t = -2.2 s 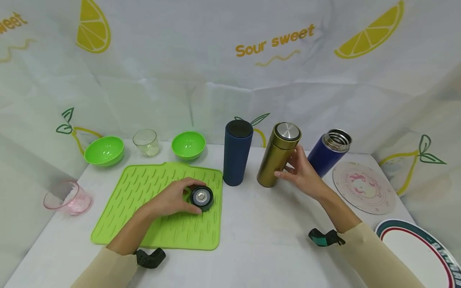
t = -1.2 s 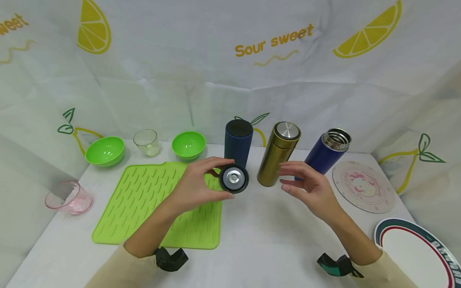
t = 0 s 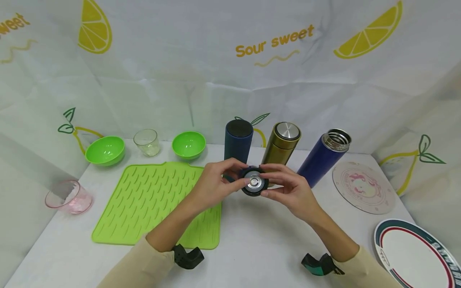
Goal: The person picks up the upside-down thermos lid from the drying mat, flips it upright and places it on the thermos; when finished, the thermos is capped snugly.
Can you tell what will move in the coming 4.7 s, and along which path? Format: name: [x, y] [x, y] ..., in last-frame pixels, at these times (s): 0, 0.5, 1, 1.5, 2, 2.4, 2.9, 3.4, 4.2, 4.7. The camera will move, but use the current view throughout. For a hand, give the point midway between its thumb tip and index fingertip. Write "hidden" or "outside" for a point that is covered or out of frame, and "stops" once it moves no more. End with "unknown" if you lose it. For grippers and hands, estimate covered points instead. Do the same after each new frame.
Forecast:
blue thermos lid with black top: [254, 182] [255, 177] [253, 181] [253, 180] [251, 180] [242, 183] [238, 183] [238, 184] [241, 182] [255, 174]
shiny blue thermos body: [322, 159] [322, 159] [322, 159] [322, 159] [322, 159] [322, 159] [322, 159] [319, 160] [320, 170] [309, 186]
left hand: [254, 176] [257, 179] [257, 177] [259, 187] [258, 190] [250, 191] [245, 192] [246, 193] [249, 191] [260, 186]
right hand: [267, 187] [270, 178] [266, 186] [268, 186] [276, 183] [323, 163] [347, 149] [327, 159] [327, 168] [314, 186]

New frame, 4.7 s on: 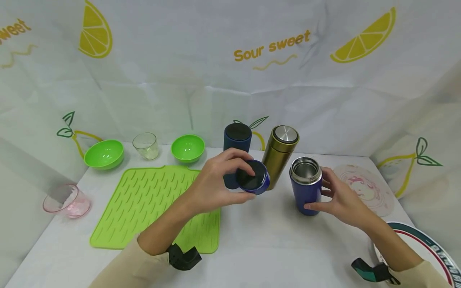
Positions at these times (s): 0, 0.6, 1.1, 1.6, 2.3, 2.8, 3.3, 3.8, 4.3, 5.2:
blue thermos lid with black top: [254, 177] [272, 178] [269, 179] [269, 183] [267, 182] stops
shiny blue thermos body: [307, 188] [294, 200] [292, 202] stops
left hand: [258, 189] [275, 190] [274, 189] [272, 192] [282, 186] [282, 188] [280, 190] [281, 192] [279, 187] [276, 195]
right hand: [312, 189] [297, 199] [294, 200] stops

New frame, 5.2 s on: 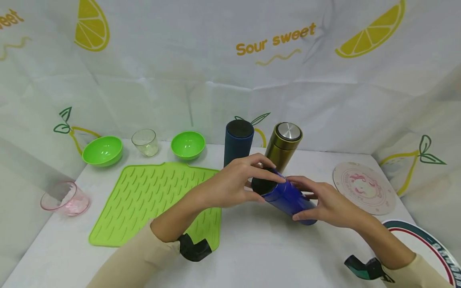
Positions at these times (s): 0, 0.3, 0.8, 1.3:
blue thermos lid with black top: [267, 184] [266, 185] [265, 185] [284, 177]
left hand: [279, 194] [277, 197] [275, 196] [262, 186]

